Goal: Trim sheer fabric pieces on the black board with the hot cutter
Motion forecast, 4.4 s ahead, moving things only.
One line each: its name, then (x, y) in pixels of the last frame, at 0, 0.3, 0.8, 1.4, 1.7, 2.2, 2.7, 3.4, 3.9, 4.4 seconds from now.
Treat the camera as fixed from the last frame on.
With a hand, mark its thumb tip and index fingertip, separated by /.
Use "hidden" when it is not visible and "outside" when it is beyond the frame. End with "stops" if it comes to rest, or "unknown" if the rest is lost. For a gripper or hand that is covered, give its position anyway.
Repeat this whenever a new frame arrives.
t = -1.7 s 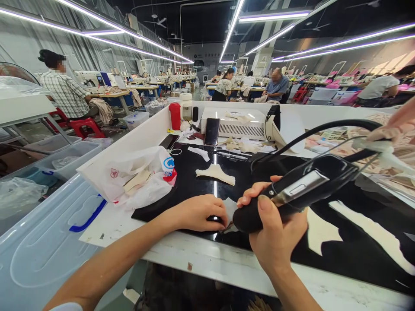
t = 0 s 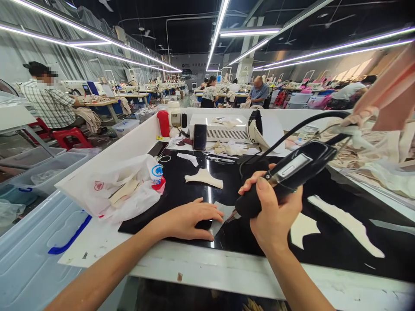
black hot cutter: (285, 179) (275, 176) (271, 176) (270, 176) (269, 175) (266, 180) (266, 184) (258, 188) (274, 187) (295, 185)
sheer Y-shaped fabric piece: (220, 216) (220, 215) (218, 215) (218, 215) (217, 215) (217, 217) (217, 221) (215, 224) (218, 217) (220, 225)
right hand: (256, 176)/(271, 170) (250, 175)/(262, 173) (245, 175)/(258, 174) (243, 177)/(257, 175) (243, 177)/(254, 176) (240, 181)/(253, 172) (237, 187)/(251, 176) (233, 191)/(246, 179) (249, 187)/(261, 178) (268, 182)/(282, 174)

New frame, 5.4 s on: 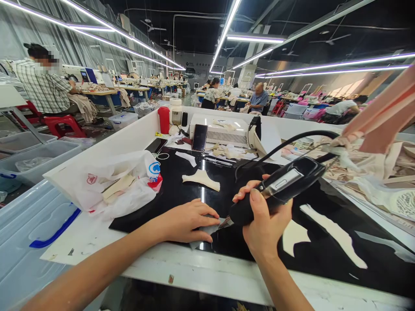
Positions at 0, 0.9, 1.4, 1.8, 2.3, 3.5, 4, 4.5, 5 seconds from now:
black hot cutter: (279, 188) (290, 189) (297, 188) (288, 186) (294, 187) (286, 184) (296, 169) (322, 177) (322, 177)
sheer Y-shaped fabric piece: (210, 228) (211, 228) (211, 226) (211, 226) (212, 224) (211, 225) (209, 224) (207, 220) (205, 189)
left hand: (213, 245)/(225, 226) (212, 244)/(222, 228) (211, 245)/(222, 228) (210, 243)/(223, 226) (209, 242)/(223, 225) (209, 220)/(213, 210) (206, 214)/(207, 215) (208, 206)/(210, 207) (207, 194)/(204, 182)
right hand: (250, 187)/(265, 178) (260, 185)/(277, 179) (266, 183)/(281, 179) (265, 181)/(278, 180) (270, 181)/(282, 181) (263, 181)/(271, 179) (283, 185)/(312, 171) (210, 206)/(210, 207) (211, 186)/(210, 191)

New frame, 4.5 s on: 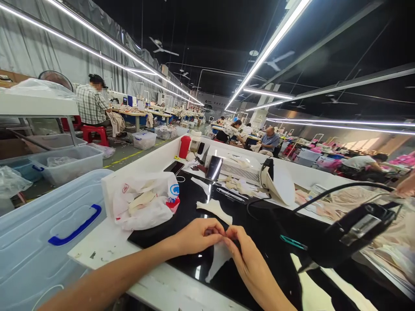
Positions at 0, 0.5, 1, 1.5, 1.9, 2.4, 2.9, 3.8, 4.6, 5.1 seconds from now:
sheer Y-shaped fabric piece: (220, 253) (219, 219) (215, 205) (212, 208) (213, 208) (223, 215) hidden hidden hidden hidden
sheer Y-shaped fabric piece: hidden hidden hidden hidden hidden hidden hidden (318, 291) (403, 310) outside
left hand: (222, 239)/(223, 239) (221, 225)/(218, 212) (211, 200)/(211, 201) (208, 206)/(207, 208) (208, 205)/(207, 206) (221, 212)/(220, 214) (279, 309)/(273, 304) outside/(299, 307) outside/(303, 303) (305, 302)/(287, 299)
right hand: (226, 238)/(224, 240) (227, 218)/(224, 223) (219, 202)/(218, 203) (216, 208)/(214, 209) (221, 206)/(218, 205) unknown

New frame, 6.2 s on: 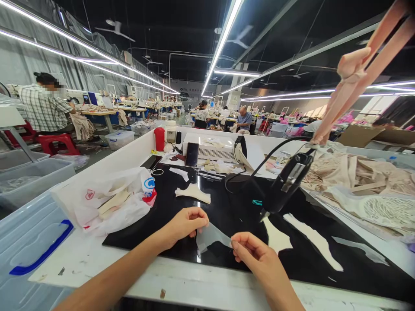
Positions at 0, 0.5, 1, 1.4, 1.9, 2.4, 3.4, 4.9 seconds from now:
sheer Y-shaped fabric piece: (211, 237) (217, 241) (212, 239) (222, 238) (223, 238) (223, 238) (225, 239) (203, 247)
long sheer fabric strip: hidden hidden hidden hidden (295, 223) (291, 220) (317, 234) (219, 229)
left hand: (211, 223)/(207, 225) (212, 224)/(204, 226) (203, 222)/(205, 222) (205, 227)/(209, 232) (205, 226)/(208, 227) (206, 226)/(208, 229) (208, 226)/(210, 227) (209, 212)/(198, 220)
right hand: (231, 239)/(231, 246) (234, 245)/(232, 252) (232, 246)/(227, 245) (290, 244)/(285, 244) (294, 227)/(299, 223) (289, 222)/(293, 219) (318, 215)/(310, 218) (236, 234)/(245, 260)

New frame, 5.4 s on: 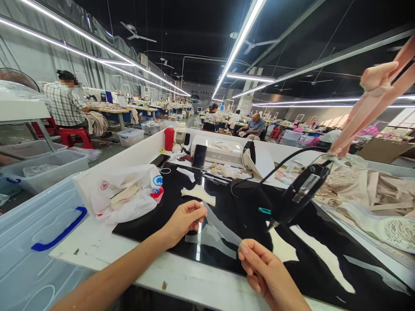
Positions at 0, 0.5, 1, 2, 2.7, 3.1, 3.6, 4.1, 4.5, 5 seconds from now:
long sheer fabric strip: (222, 228) (225, 226) (225, 227) (225, 240) (215, 245) (216, 240) (214, 235) (211, 237) stops
left hand: (211, 210)/(203, 216) (213, 215)/(207, 216) (212, 214)/(207, 214) (228, 250)/(224, 235) (226, 232)/(219, 241) (223, 227)/(218, 235) (213, 227)/(213, 223) (207, 232)/(203, 234) (207, 231)/(203, 234) (204, 230)/(201, 233)
right hand: (239, 241)/(241, 259) (247, 238)/(249, 243) (249, 239)/(250, 243) (226, 228)/(224, 231) (239, 233)/(234, 225) (226, 234)/(226, 239) (221, 233)/(216, 232) (217, 236)/(214, 237) stops

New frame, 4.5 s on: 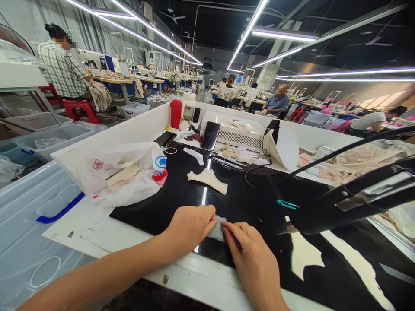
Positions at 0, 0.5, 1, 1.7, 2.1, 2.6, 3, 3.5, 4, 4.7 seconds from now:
long sheer fabric strip: (219, 228) (218, 229) (222, 227) (221, 221) (221, 220) (222, 221) (222, 221) (221, 219) (231, 241) (233, 246)
left hand: (214, 220)/(209, 222) (211, 218)/(207, 221) (218, 231)/(217, 235) (215, 231)/(219, 235) (215, 233)/(219, 235) (216, 233)/(222, 235) (220, 234)/(221, 235) (225, 236)/(223, 232) (229, 242)/(223, 238) (233, 252)/(225, 243)
right hand: (225, 230)/(221, 226) (225, 230)/(222, 226) (227, 230)/(222, 228) (228, 230)/(221, 226) (228, 231)/(222, 228) (229, 232)/(224, 227) (228, 232)/(223, 226) (228, 233)/(222, 227) (271, 246)/(272, 229) (314, 198)/(326, 178)

